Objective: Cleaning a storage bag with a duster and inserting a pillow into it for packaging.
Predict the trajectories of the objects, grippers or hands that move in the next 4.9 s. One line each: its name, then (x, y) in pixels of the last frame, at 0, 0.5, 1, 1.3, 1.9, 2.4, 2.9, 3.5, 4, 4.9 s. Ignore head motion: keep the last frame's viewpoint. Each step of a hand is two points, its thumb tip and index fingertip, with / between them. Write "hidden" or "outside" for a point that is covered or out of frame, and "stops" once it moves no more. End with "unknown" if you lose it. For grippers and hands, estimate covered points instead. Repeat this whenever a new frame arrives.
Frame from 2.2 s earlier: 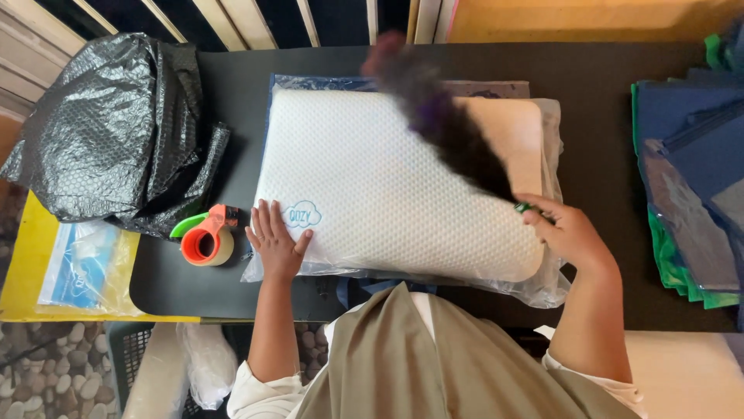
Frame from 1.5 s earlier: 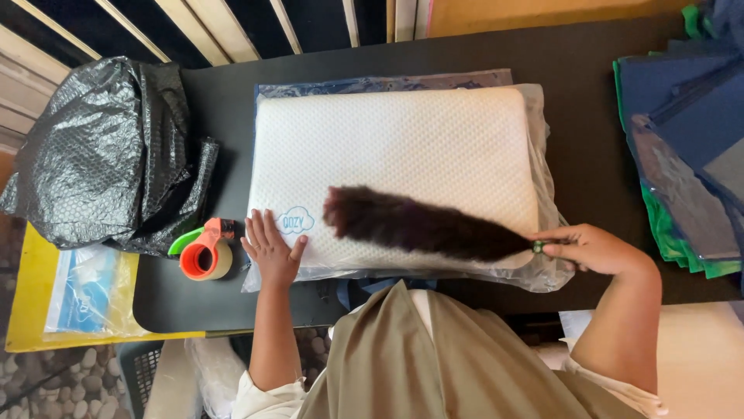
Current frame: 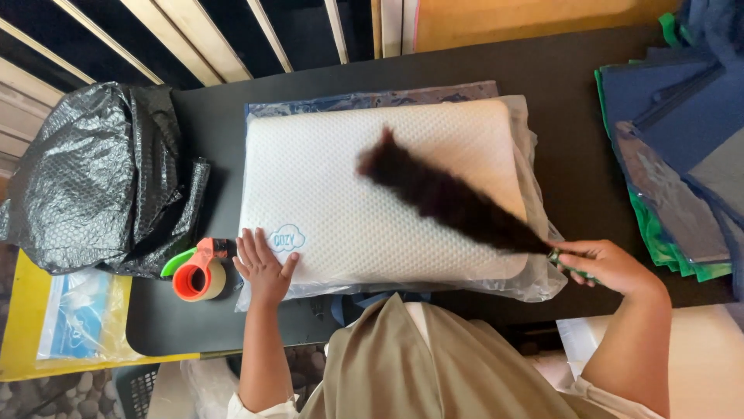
dark feather duster with green handle: (459, 207) (594, 172) (597, 172) (597, 172) (597, 172) (576, 170) (136, 264) (229, 310) (260, 289) (386, 152)
white pillow in clear plastic wrap: (384, 193) (384, 193) (390, 198) (406, 246) (382, 161) (381, 189) stops
left hand: (296, 254)/(256, 229) (243, 250)/(228, 242) (212, 232)/(237, 232) (90, 331)/(142, 264) (259, 219)/(255, 232) (250, 253)/(229, 253) (291, 244)/(246, 231) stops
right hand: (560, 259)/(544, 243) (602, 248)/(609, 238) (558, 225)/(547, 240) (721, 227)/(623, 206) (500, 189)/(513, 183) (576, 254)/(608, 249) (425, 237)/(413, 224) (398, 242)/(387, 237) (397, 231)/(387, 228) (486, 206)/(481, 190)

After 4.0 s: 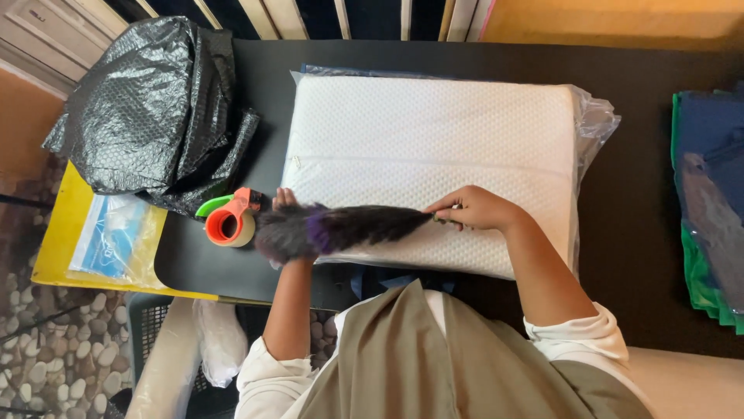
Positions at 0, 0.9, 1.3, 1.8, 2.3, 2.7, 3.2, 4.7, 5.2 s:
dark feather duster with green handle: (349, 227) (468, 125) (521, 121) (512, 121) (538, 182) (491, 230) (531, 190) (663, 231) (663, 231)
white pillow in clear plastic wrap: (432, 172) (432, 172) (432, 172) (432, 172) (432, 172) (432, 172) (432, 172) (444, 192) (438, 163)
left hand: (326, 214)/(288, 192) (324, 213)/(287, 192) (324, 216)/(285, 193) (322, 217)/(285, 193) (320, 218)/(284, 192) (321, 217)/(284, 192) (320, 217)/(285, 193) (192, 233)/(242, 204) (268, 204)/(288, 193)
right hand: (439, 216)/(428, 210) (532, 209)/(531, 192) (552, 195)/(549, 180) (543, 198)/(547, 181) (604, 262)/(601, 260) (577, 283)/(562, 284) (598, 279)/(593, 275) (634, 250)/(624, 234) (574, 214)/(596, 194)

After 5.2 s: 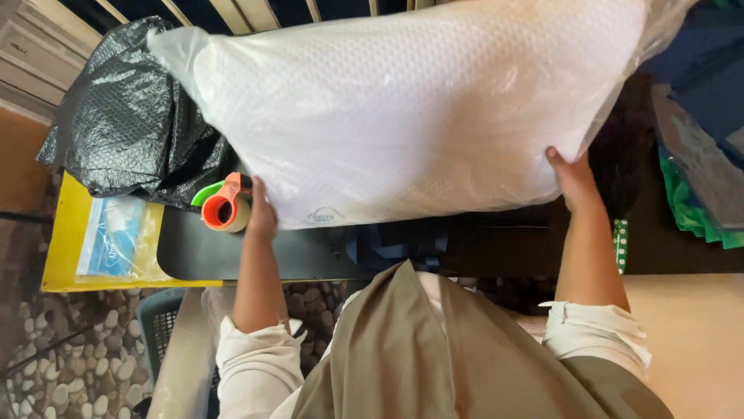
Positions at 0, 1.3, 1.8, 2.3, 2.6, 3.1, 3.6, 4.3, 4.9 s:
white pillow in clear plastic wrap: (413, 116) (475, 218) (490, 199) (537, 110) (520, 138) (520, 159) (502, 187) (498, 156) (486, 141)
navy storage bag with clear window and handles: (395, 241) (341, 107) (343, 96) (343, 64) (336, 77) (331, 63) (321, 75) (344, 85) (345, 91)
left hand: (255, 177)/(275, 169) (315, 233)/(332, 177) (344, 219)/(362, 180) (388, 119)/(373, 99) (379, 118)/(371, 119) (335, 83)/(333, 84) (361, 94)/(368, 91) (365, 186)/(367, 190) (381, 234)/(380, 237)
right hand: (549, 147)/(570, 127) (304, 198)/(303, 157) (337, 131)/(356, 129) outside/(446, 6) (384, 141)/(395, 109) (434, 164)/(441, 177) (377, 169)/(388, 178) (406, 207)/(409, 180) (430, 237)/(407, 220)

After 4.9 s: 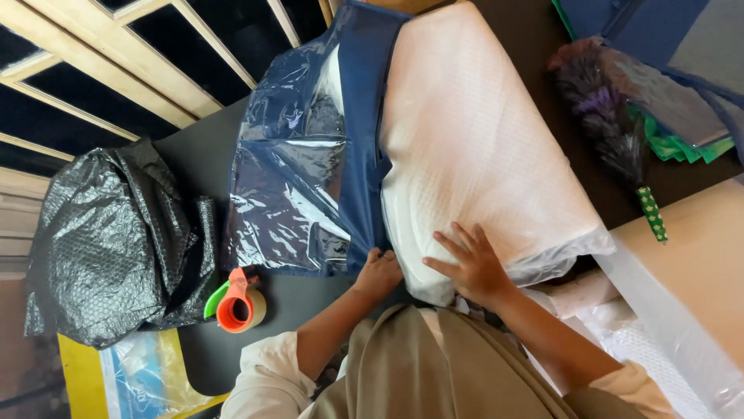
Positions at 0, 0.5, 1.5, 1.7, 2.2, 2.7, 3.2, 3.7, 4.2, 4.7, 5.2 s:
white pillow in clear plastic wrap: (465, 157) (432, 149) (426, 144) (425, 141) (429, 146) (423, 137) (417, 135) (409, 131) (403, 129) (406, 138) (402, 139)
navy storage bag with clear window and handles: (312, 151) (302, 151) (311, 144) (322, 139) (314, 153) (310, 147) (302, 143) (306, 134) (312, 132) (319, 129) (315, 121)
left hand: (396, 271)/(398, 274) (377, 270)/(377, 279) (394, 166)/(389, 153) (371, 179)/(354, 164) (368, 271)/(352, 270) (366, 249)/(354, 252) (351, 246)/(358, 255) (348, 247)/(339, 251) (363, 245)/(359, 252) (364, 240)/(336, 244) (328, 228)/(313, 235)
right hand: (449, 264)/(423, 259) (371, 223)/(373, 225) (501, 214)/(530, 194) (499, 213)/(523, 203) (399, 300)/(399, 301) (375, 254)/(374, 256) (351, 224)/(357, 225) (362, 261)/(348, 249) (359, 232)/(358, 221) (444, 141)/(453, 126) (470, 186)/(443, 203)

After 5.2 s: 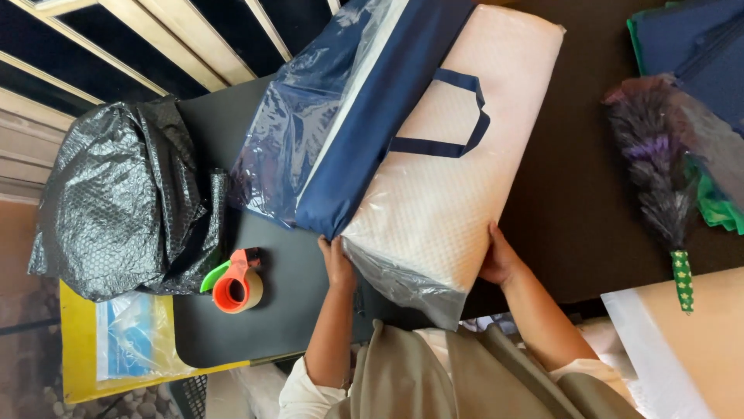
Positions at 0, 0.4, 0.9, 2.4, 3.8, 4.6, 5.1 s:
white pillow in clear plastic wrap: (430, 151) (417, 178) (428, 211) (428, 195) (414, 214) (443, 238) (437, 211)
navy storage bag with clear window and handles: (343, 116) (348, 107) (391, 108) (376, 149) (396, 163) (434, 206) (434, 190)
left hand: (337, 230)/(321, 232) (319, 231)/(308, 215) (294, 224)/(289, 206) (302, 264)/(297, 258) (311, 265)/(300, 262) (310, 364)/(309, 319) (320, 300)/(315, 299)
right hand: (492, 214)/(461, 224) (457, 242)/(429, 252) (393, 280)/(386, 283) (297, 304)/(307, 275) (563, 178)/(555, 176) (602, 315)/(590, 256) (600, 239)/(601, 244)

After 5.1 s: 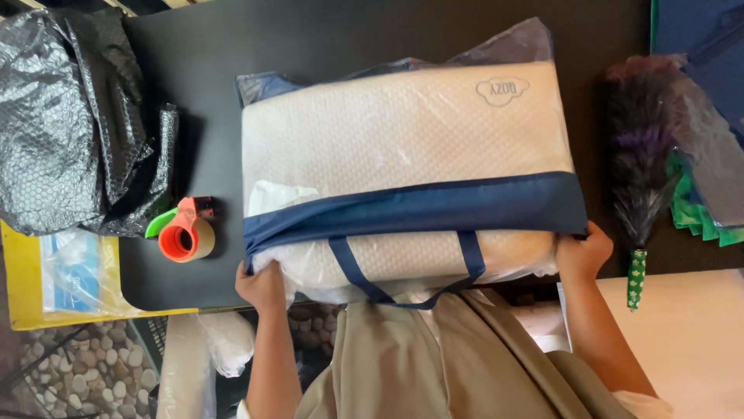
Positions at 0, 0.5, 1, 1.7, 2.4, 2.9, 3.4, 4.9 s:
white pillow in clear plastic wrap: (405, 180) (399, 161) (406, 123) (405, 105) (405, 110) (404, 116) (404, 112) (289, 152)
navy storage bag with clear window and handles: (405, 157) (399, 150) (406, 129) (405, 117) (406, 121) (406, 127) (405, 122) (294, 169)
left hand: (271, 259)/(266, 258) (285, 275)/(249, 251) (263, 222)/(269, 231) (285, 204)/(272, 192) (274, 222)/(267, 226) (261, 239)/(256, 231) (274, 220)/(251, 217) outside
right hand: (567, 229)/(567, 235) (533, 265)/(559, 225) (542, 198)/(551, 194) (545, 173)/(550, 170) (497, 217)/(503, 210) (514, 209)/(532, 194) (443, 217)/(455, 216) (164, 352)/(147, 362)

